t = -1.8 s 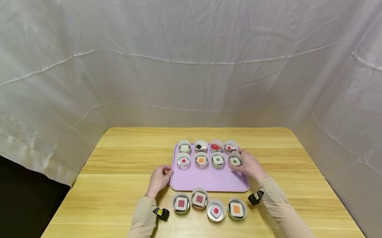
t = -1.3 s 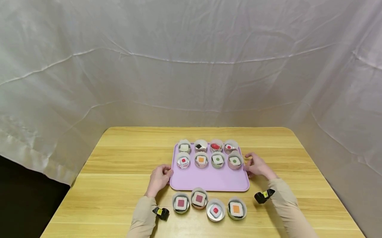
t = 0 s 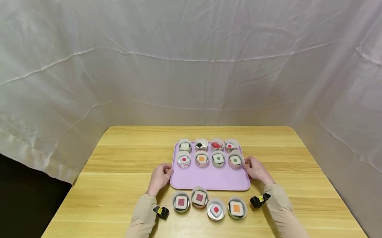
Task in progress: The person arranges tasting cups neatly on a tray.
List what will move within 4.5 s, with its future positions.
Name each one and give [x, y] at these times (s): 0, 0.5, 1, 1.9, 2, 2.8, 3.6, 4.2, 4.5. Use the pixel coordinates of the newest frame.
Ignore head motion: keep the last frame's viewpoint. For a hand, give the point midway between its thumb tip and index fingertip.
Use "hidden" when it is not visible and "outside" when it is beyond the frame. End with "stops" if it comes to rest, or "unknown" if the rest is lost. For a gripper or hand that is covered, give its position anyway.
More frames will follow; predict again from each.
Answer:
tasting cup with maroon-square sushi piece: [181, 202] [181, 202] [181, 202] [181, 202] [181, 202] [182, 202] [182, 201] [180, 196] [178, 191]
left hand: [174, 168] [173, 167] [181, 171] [187, 202] [187, 203] [187, 204] [186, 204] [184, 199] [183, 194]

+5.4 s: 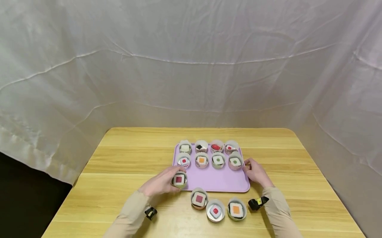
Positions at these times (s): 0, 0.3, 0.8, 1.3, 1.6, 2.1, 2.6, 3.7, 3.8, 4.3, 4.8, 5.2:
left hand: [184, 181] [185, 178] [187, 176] [187, 176] [186, 176] [185, 175] [189, 178] [197, 193] [198, 195] [200, 198] [202, 199] [204, 200]

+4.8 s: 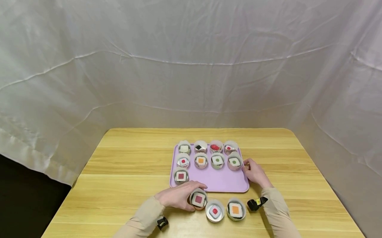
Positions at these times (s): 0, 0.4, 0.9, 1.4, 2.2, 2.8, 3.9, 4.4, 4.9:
pinkish tasting cup with maroon-square sushi piece: [199, 199] [199, 199] [199, 199] [199, 199] [198, 194] [197, 186] [200, 176] stops
left hand: [202, 199] [203, 200] [204, 200] [204, 199] [203, 193] [203, 183] [205, 174] stops

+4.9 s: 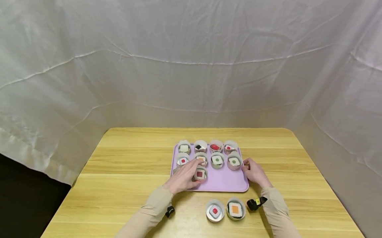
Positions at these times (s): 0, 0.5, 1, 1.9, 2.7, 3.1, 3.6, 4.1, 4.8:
left hand: [204, 172] [205, 172] [204, 172] [180, 150] [174, 155] stops
right hand: [244, 166] [244, 166] [244, 166] [244, 166] [244, 166] [244, 166] [244, 166] [246, 164] [235, 166]

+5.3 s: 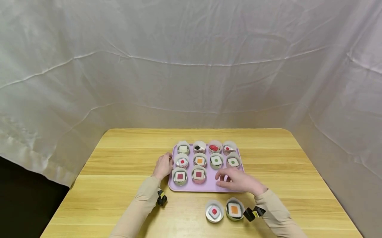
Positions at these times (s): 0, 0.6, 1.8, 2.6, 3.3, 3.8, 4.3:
tasting cup with small red-dot sushi piece: [214, 212] [214, 212] [214, 212] [213, 210] [214, 197] [218, 184] [219, 176]
right hand: [218, 183] [208, 199] [210, 220] [211, 218] [212, 202] [216, 187] [215, 177]

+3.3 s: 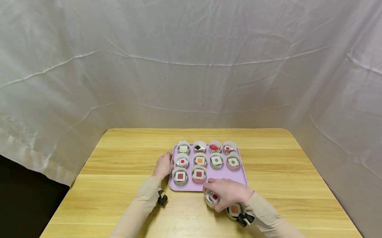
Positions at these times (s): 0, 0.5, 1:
tasting cup with small red-dot sushi piece: [214, 197] [218, 183] [220, 176]
right hand: [212, 202] [216, 186] [215, 177]

